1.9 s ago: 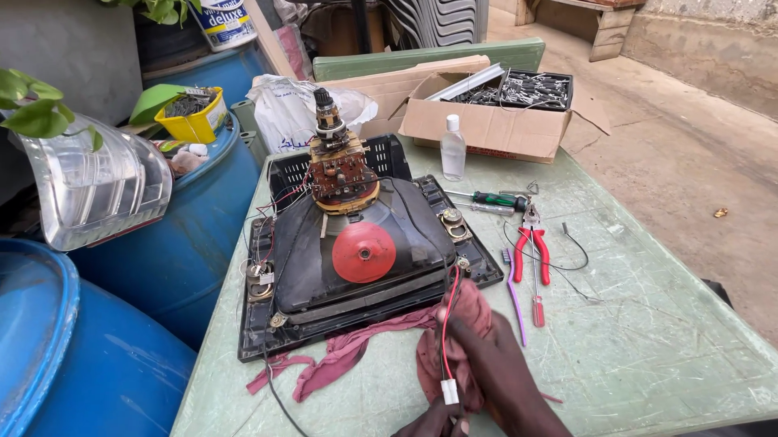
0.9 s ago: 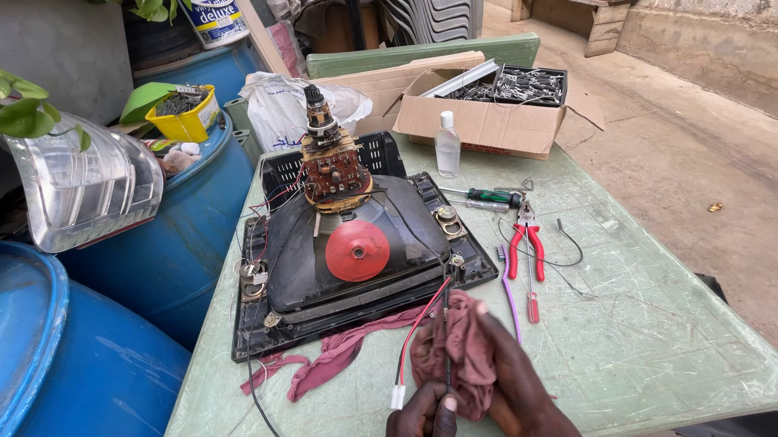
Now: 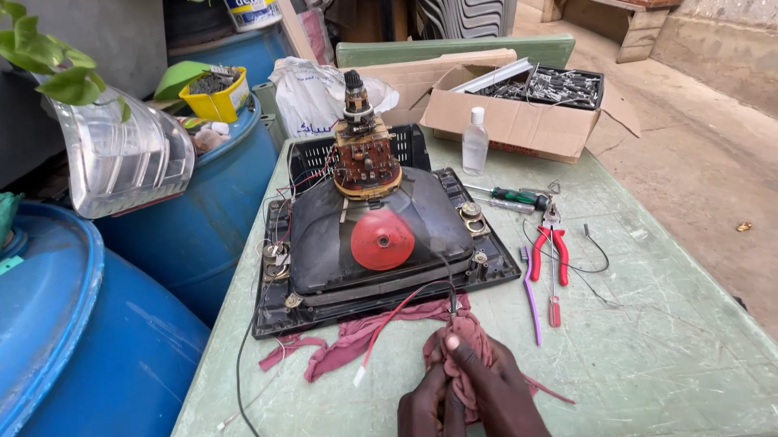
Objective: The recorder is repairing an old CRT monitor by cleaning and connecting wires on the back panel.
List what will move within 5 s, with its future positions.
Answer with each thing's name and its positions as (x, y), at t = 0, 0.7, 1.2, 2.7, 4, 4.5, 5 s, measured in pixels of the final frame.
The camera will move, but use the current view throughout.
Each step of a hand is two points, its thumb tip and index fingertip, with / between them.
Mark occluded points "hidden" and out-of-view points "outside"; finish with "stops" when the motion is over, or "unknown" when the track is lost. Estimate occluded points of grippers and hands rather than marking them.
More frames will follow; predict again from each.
large pink cleaning rag: (462, 352) (495, 353) (577, 338) stops
black cable with red lead and white connector: (452, 303) (464, 318) (472, 307) (415, 249) (422, 258) (471, 240) (470, 228)
left hand: (457, 372)/(461, 347) (456, 374)/(464, 387) (477, 383)/(471, 365) (399, 243)/(413, 242) (417, 255)/(427, 261) (248, 219)/(252, 204) (282, 201)/(289, 194)
right hand: (451, 337)/(438, 354) (540, 262)/(511, 280) (566, 250)/(581, 228) (424, 251)/(422, 278) (432, 269)/(424, 281) (507, 260)/(497, 266) (531, 262)/(520, 265)

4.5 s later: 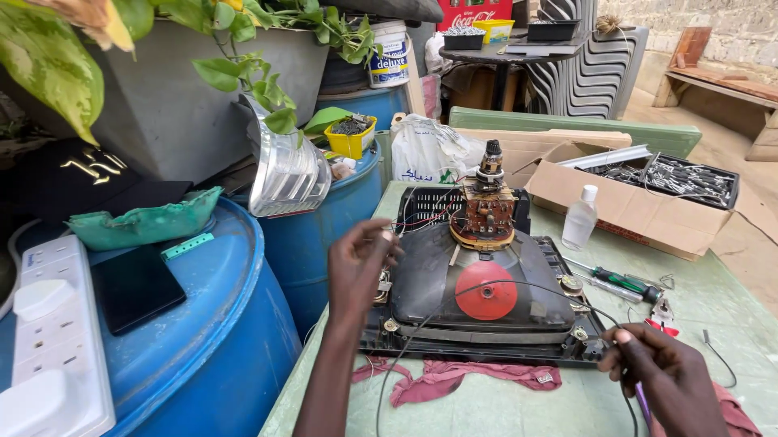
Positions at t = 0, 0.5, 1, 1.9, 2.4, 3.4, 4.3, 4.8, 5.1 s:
black cable with red lead and white connector: (583, 306) (580, 293) (599, 265) (615, 276) (598, 289) (546, 290) (537, 309) (557, 328) (562, 335)
left hand: (395, 237)/(396, 225) (398, 227)/(404, 222) (396, 182)/(397, 172) (373, 190)/(394, 215) (439, 182)/(440, 179) (356, 211)/(353, 202) (367, 237)/(370, 234) (366, 250)/(368, 241) (382, 252)/(380, 245)
right hand: (623, 335)/(609, 339) (648, 346)/(632, 347) (685, 331)/(668, 336) (708, 346)/(681, 342) (691, 351)/(674, 351) (613, 214)/(597, 212) (585, 259)/(574, 260) (593, 278)/(590, 278) (597, 280)/(596, 280)

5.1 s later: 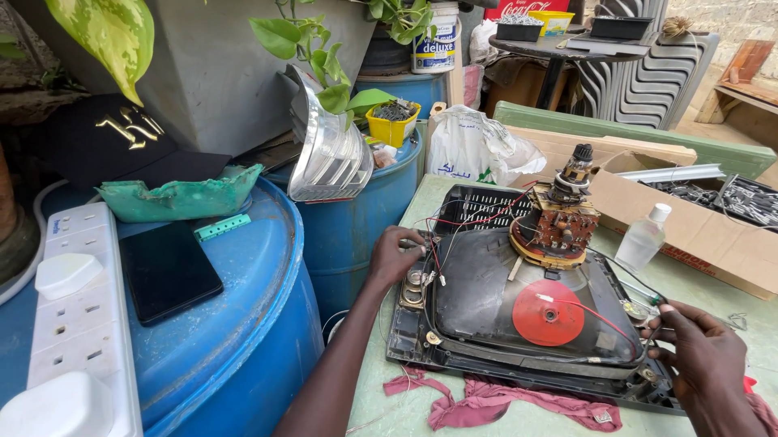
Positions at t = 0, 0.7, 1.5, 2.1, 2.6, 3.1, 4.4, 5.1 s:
black cable with red lead and white connector: (614, 362) (618, 372) (615, 364) (602, 358) (601, 355) (602, 355) (598, 356) (608, 359)
left hand: (421, 250)/(419, 242) (429, 288)/(433, 276) (441, 328)/(435, 304) (464, 337)/(443, 295) (466, 336)/(436, 296) (465, 339)/(437, 304) (519, 382)/(524, 371) (529, 374)/(526, 361)
right hand: (664, 308)/(660, 307) (667, 320)/(666, 312) (652, 332)/(659, 315) (651, 358)/(656, 333) (645, 352)/(663, 323) (637, 365)/(653, 323) (609, 377)/(633, 367) (612, 379)/(644, 379)

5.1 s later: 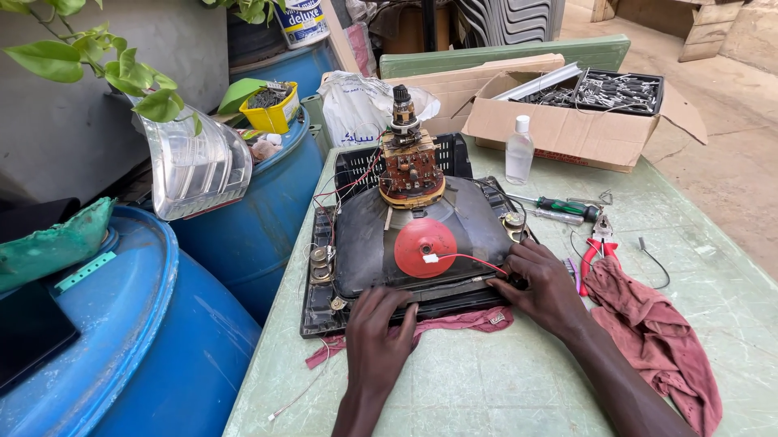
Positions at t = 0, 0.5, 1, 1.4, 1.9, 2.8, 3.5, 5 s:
open CRT monitor: (419, 237) (419, 237) (419, 237) (419, 237) (419, 237) (419, 237) (414, 237) (408, 251)
black cable with red lead and white connector: (492, 269) (490, 270) (492, 272) (491, 270) (493, 272) (487, 279) (480, 286) (480, 286)
left hand: (412, 308)/(407, 298) (346, 314)/(325, 289) (354, 306)/(330, 291) (351, 304)/(327, 289) (348, 299)/(326, 282) (341, 295)/(324, 279) (301, 256)/(298, 254) (287, 280)/(287, 283)
right hand: (491, 286)/(514, 276) (490, 285)/(508, 278) (492, 284)/(511, 277) (510, 290)/(508, 277) (529, 268)/(525, 270) (513, 288)/(519, 287) (528, 230)/(535, 224) (539, 240)/(540, 264)

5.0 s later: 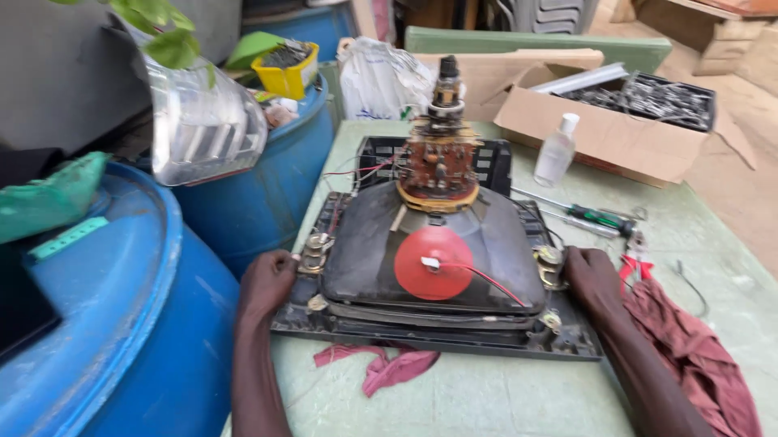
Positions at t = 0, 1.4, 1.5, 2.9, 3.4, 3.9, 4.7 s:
open CRT monitor: (435, 249) (453, 265) (455, 261) (436, 266) (434, 263) (438, 266) (431, 270)
black cable with red lead and white connector: (517, 306) (517, 306) (517, 306) (419, 353) (422, 356) (426, 359) (420, 366)
left hand: (298, 264)/(297, 266) (314, 269)/(311, 253) (341, 302)/(336, 286) (443, 376)/(394, 327) (444, 374)/(395, 328) (441, 378)/(397, 333) (444, 378)/(395, 343)
right hand: (575, 253)/(569, 277) (566, 343)/(582, 384) (575, 343)/(586, 381) (539, 326)/(538, 307) (556, 311)/(544, 287) (541, 311)/(549, 237) (530, 312)/(536, 239)

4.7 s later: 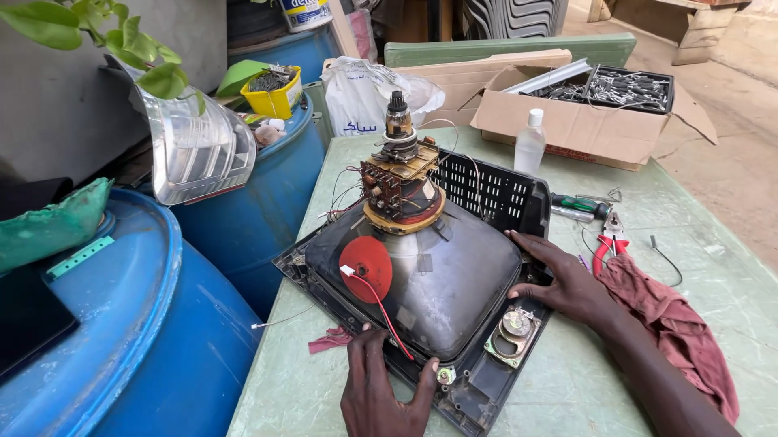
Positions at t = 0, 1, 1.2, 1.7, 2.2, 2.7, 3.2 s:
left hand: (430, 362)/(384, 332) (406, 362)/(376, 334) (406, 361)/(376, 333) (382, 367)/(359, 345) (371, 362)/(355, 340) (327, 328)/(328, 312) (295, 316)/(295, 305)
right hand: (510, 297)/(511, 229) (520, 290)/(520, 240) (518, 289)/(520, 242) (556, 240)/(554, 218) (559, 231)/(562, 217) (567, 276)/(574, 271) (568, 312)/(571, 312)

